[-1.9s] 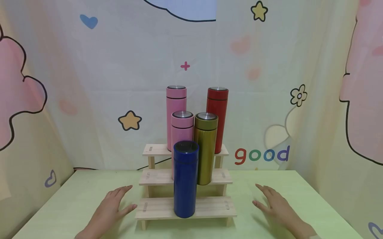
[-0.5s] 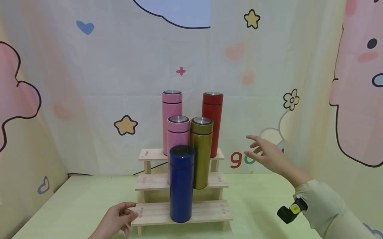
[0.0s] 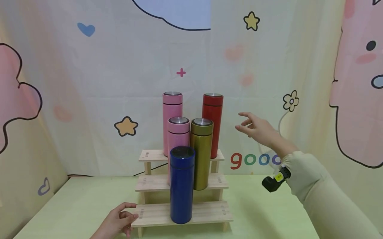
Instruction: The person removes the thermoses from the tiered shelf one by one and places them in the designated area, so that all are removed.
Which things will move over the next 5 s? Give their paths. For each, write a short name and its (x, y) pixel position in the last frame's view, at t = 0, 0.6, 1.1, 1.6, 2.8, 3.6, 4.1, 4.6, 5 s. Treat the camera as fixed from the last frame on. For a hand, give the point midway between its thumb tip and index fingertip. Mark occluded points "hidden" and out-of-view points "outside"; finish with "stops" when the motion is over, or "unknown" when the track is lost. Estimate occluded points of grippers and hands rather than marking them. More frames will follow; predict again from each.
red thermos: (214, 120) (214, 120) (214, 122) (214, 122) (230, 123) (243, 135) (250, 149) (255, 158) (258, 165)
right hand: (235, 120) (220, 101) (214, 104) (215, 105) (231, 101) (244, 114) (251, 128) (255, 137) (259, 143)

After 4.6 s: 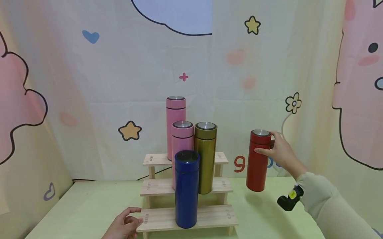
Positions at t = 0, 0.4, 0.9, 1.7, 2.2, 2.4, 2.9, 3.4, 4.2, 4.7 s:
red thermos: (258, 161) (262, 167) (265, 173) (266, 177) (267, 178) stops
right hand: (258, 139) (261, 145) (264, 151) (267, 155) (268, 156) (269, 156) (271, 140) (269, 122) (242, 101) (222, 92)

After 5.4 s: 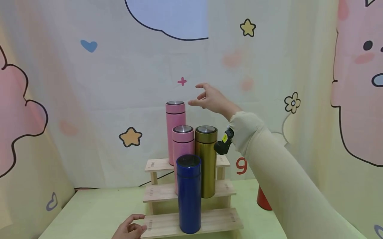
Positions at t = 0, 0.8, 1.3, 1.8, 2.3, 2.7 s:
pink thermos: (174, 124) (174, 124) (175, 124) (176, 124) (184, 117) (194, 113)
right hand: (194, 96) (180, 106) (179, 109) (180, 110) (186, 102) (195, 94)

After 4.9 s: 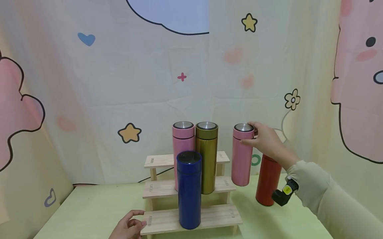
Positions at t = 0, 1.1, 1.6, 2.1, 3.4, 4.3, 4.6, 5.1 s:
pink thermos: (242, 155) (242, 174) (242, 176) (243, 177) (245, 180) stops
right hand: (242, 132) (242, 150) (243, 152) (244, 152) (239, 128) (223, 123) (217, 124) (211, 129)

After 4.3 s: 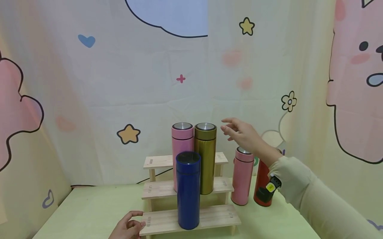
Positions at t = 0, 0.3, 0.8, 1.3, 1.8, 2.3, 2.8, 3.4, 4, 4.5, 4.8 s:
gold thermos: (206, 159) (206, 159) (206, 159) (206, 158) (209, 157) (217, 154) (225, 153) (237, 154) (251, 163) (262, 173) (266, 178)
right hand: (221, 124) (216, 125) (209, 130) (206, 134) (210, 132) (218, 129) (226, 128) (238, 129) (251, 138) (260, 150) (264, 155)

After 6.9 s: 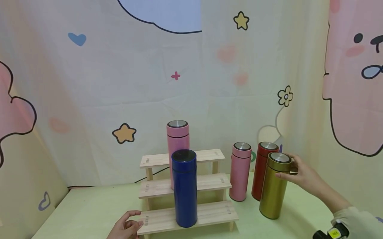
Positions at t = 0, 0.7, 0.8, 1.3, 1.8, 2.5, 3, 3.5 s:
gold thermos: (275, 186) (268, 192) stops
right hand: (275, 160) (274, 140) (273, 136) (252, 124) (232, 119) (209, 127) (197, 129) (187, 131)

